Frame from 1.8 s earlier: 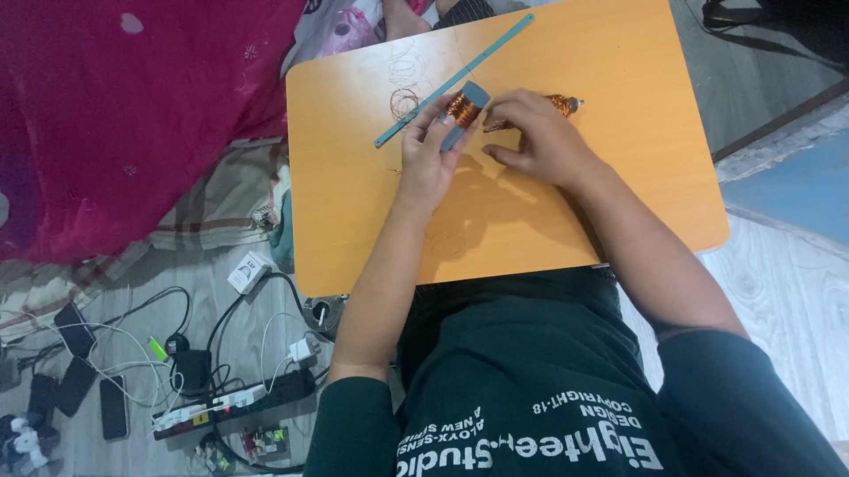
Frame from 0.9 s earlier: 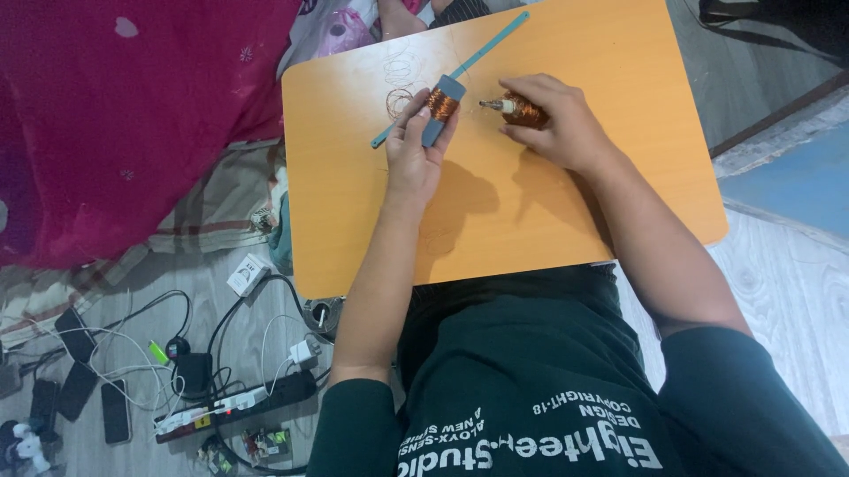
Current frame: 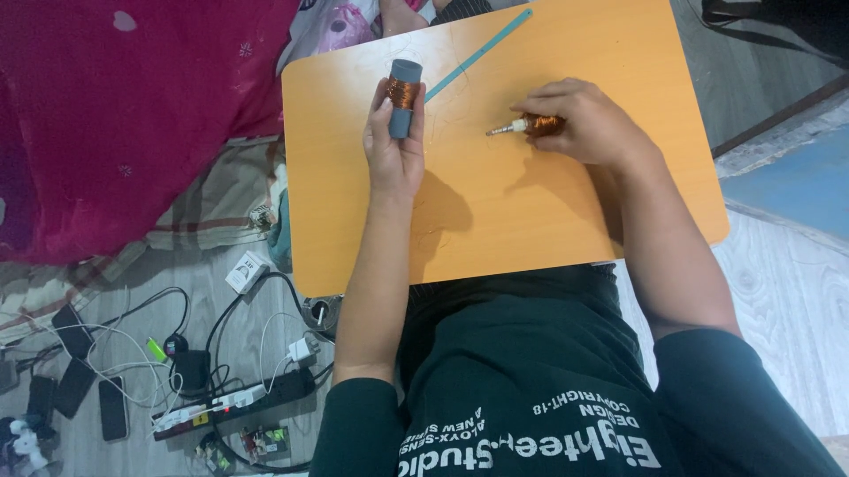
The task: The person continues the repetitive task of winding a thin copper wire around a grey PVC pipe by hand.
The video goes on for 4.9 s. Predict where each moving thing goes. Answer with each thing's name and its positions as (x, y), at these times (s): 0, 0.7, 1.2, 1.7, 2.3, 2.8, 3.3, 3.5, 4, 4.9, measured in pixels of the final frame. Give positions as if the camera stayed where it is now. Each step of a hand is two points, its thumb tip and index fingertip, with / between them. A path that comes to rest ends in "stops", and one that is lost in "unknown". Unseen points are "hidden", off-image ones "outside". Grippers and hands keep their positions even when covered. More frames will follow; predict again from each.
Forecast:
grey PVC pipe with copper winding: (402, 97) (441, 105) (442, 103) (416, 97) (415, 111) (439, 105) (403, 97) (398, 95) (411, 122) (441, 103)
copper wire spool on metal shaft: (545, 123) (557, 92) (548, 121) (540, 180) (560, 109) (566, 112) (552, 184) (549, 176) (567, 100) (574, 95)
left hand: (386, 102)/(386, 83) (424, 109)/(427, 90) (426, 106)/(426, 90) (401, 102)/(399, 85) (399, 114)/(400, 94) (422, 107)/(424, 92) (388, 102)/(385, 84) (382, 101)/(379, 83) (390, 125)/(395, 104) (425, 110)/(425, 84)
right hand: (537, 136)/(514, 109) (532, 108)/(535, 62) (522, 151)/(511, 107) (535, 212)/(503, 189) (533, 128)/(537, 98) (550, 128)/(536, 90) (555, 215)/(503, 180) (543, 206)/(507, 163) (538, 117)/(558, 75) (561, 118)/(552, 60)

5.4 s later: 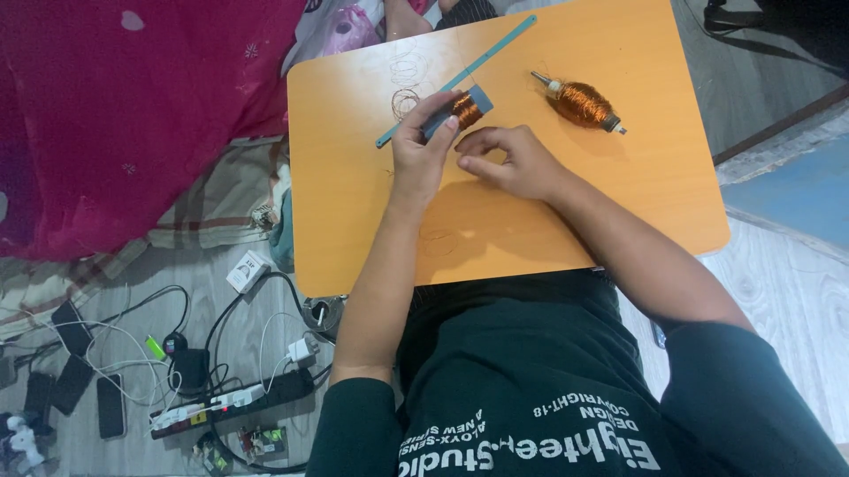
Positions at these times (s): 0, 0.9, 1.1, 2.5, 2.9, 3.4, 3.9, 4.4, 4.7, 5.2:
grey PVC pipe with copper winding: (462, 111) (471, 123) (474, 130) (466, 126) (459, 132) (461, 128) (457, 127) (471, 123) (469, 130) (467, 129)
left hand: (455, 119)/(456, 95) (441, 107)/(463, 99) (449, 111)/(472, 110) (456, 110)/(479, 96) (472, 128)/(460, 115) (478, 133)/(467, 120) (476, 129)/(466, 108) (467, 118)/(467, 99) (468, 117)/(472, 108) (475, 124)/(470, 107)
right hand: (460, 163)/(458, 155) (474, 145)/(490, 152) (473, 150)/(496, 155) (484, 136)/(489, 140) (483, 140)/(489, 141) (482, 137)/(489, 143) (483, 134)/(492, 145) (484, 136)/(496, 145) (480, 144)/(492, 152) (478, 142)/(492, 153)

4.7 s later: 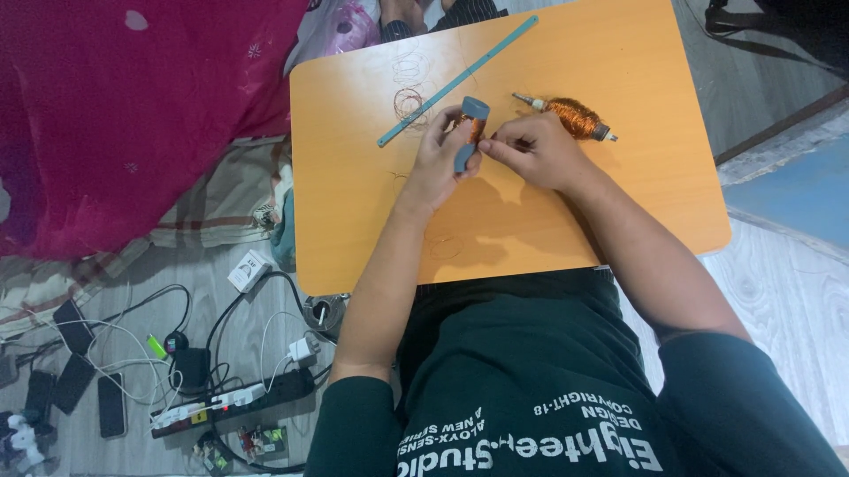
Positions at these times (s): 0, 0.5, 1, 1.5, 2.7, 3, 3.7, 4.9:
grey PVC pipe with copper winding: (470, 133) (468, 131) (465, 129) (463, 130) (470, 128) (463, 124) (470, 126) (471, 108)
left hand: (469, 120)/(473, 111) (476, 127)/(471, 109) (451, 110)/(470, 107) (471, 119)/(476, 110) (458, 112)/(477, 117) (441, 109)/(460, 90) (446, 113)/(455, 102) (469, 121)/(449, 99)
right hand: (481, 146)/(493, 154) (479, 145)/(493, 156) (483, 142)/(495, 151) (485, 137)/(491, 146) (486, 136)/(496, 147) (487, 133)/(495, 143) (494, 125)/(497, 140) (499, 142)/(488, 138)

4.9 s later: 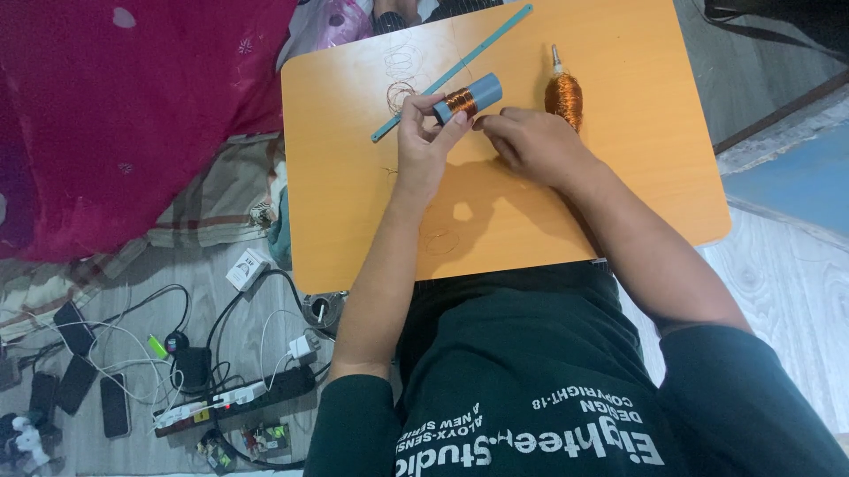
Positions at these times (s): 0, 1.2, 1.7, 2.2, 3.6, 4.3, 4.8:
grey PVC pipe with copper winding: (466, 101) (474, 138) (476, 147) (475, 122) (476, 143) (472, 115) (474, 113)
left hand: (464, 114)/(443, 93) (466, 143)/(474, 123) (463, 145)/(472, 126) (457, 131)/(457, 114) (463, 147)/(475, 136) (452, 122)/(454, 112) (478, 133)/(474, 118)
right hand: (494, 136)/(483, 131) (485, 132)/(484, 131) (490, 127)/(490, 126) (494, 126)/(499, 130) (490, 124)/(492, 127) (487, 134)/(489, 128) (495, 133)/(506, 143)

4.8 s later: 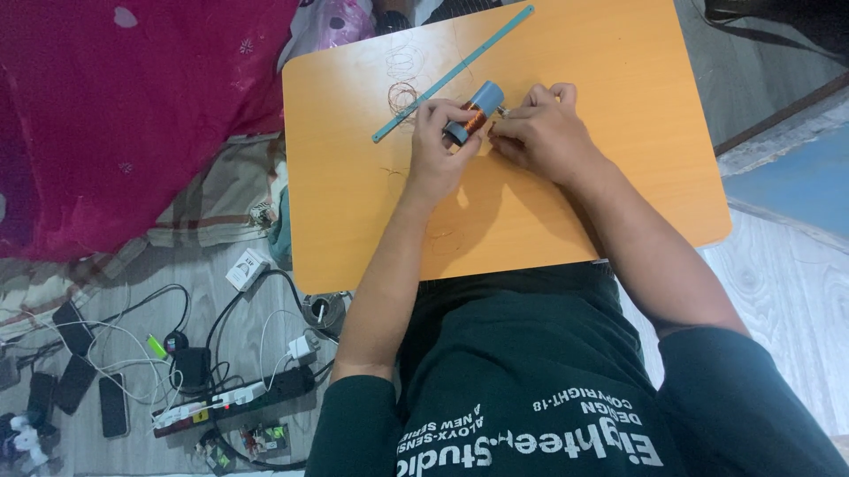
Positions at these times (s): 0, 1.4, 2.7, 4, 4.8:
left hand: (479, 134)/(475, 118) (484, 134)/(470, 115) (477, 127)/(466, 86) (469, 118)/(471, 90) (469, 120)/(470, 92)
right hand: (496, 134)/(506, 144) (484, 134)/(495, 142) (489, 137)/(497, 139) (490, 136)/(490, 131) (489, 137)/(488, 131)

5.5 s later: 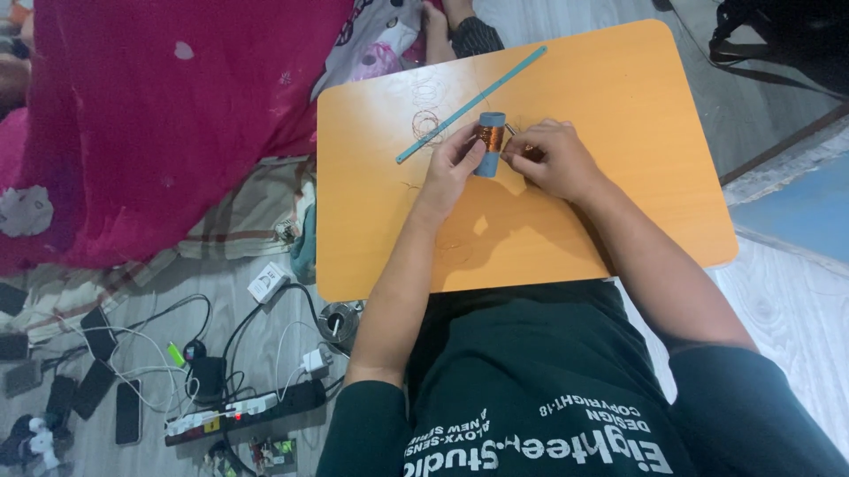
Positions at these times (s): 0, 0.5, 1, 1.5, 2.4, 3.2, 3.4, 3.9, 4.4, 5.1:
grey PVC pipe with copper winding: (490, 142) (488, 140) (486, 139) (486, 139) (481, 132) (472, 138) (474, 139) (481, 141) (477, 128) (476, 124)
left hand: (485, 142)/(487, 118) (482, 140)/(486, 118) (481, 137)/(484, 116) (481, 136)/(484, 115) (467, 130)/(464, 97) (478, 134)/(460, 104) (476, 129)/(484, 121) (469, 130)/(479, 107) (455, 135)/(457, 116) (487, 139)/(462, 123)
right hand: (505, 161)/(506, 155) (504, 155)/(509, 154) (502, 154)/(509, 156) (502, 151)/(509, 153) (514, 142)/(516, 141) (507, 141)/(511, 137) (507, 140)/(510, 140) (510, 135)/(530, 147) (521, 125)/(523, 131) (512, 152)/(503, 146)

